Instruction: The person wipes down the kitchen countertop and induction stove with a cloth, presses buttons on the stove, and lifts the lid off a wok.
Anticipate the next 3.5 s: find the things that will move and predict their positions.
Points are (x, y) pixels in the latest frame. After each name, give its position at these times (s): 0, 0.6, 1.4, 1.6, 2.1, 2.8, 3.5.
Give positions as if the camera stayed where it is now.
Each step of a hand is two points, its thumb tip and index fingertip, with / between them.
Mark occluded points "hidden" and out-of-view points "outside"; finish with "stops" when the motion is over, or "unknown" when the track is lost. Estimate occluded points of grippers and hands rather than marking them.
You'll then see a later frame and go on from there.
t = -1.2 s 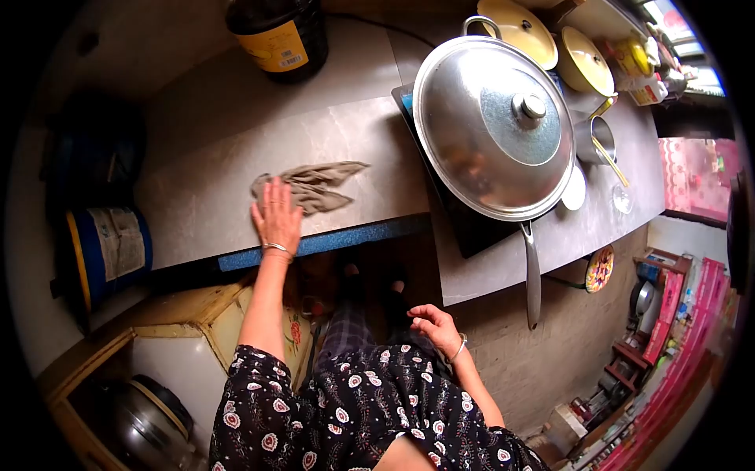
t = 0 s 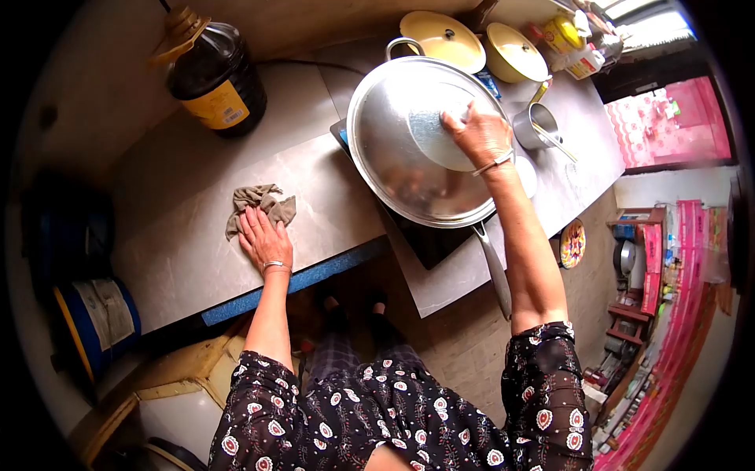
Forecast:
gray-brown cleaning cloth: (261, 207) (258, 210) (246, 217) (228, 227) (194, 246) (206, 242) (272, 278)
steel wok lid with glass center: (429, 140) (539, 100) (401, 158) (325, 184) (280, 237) (306, 222) (356, 234)
left hand: (279, 223)/(257, 208) (279, 223)/(257, 207) (269, 229)/(252, 211) (240, 241)/(221, 224) (206, 258)/(191, 241) (212, 259)/(195, 246) (455, 352)/(453, 341)
right hand: (442, 114)/(470, 110) (562, 71)/(563, 85) (413, 118)/(455, 101) (335, 164)/(347, 148) (272, 239)/(273, 227) (308, 229)/(306, 221) (470, 355)/(466, 348)

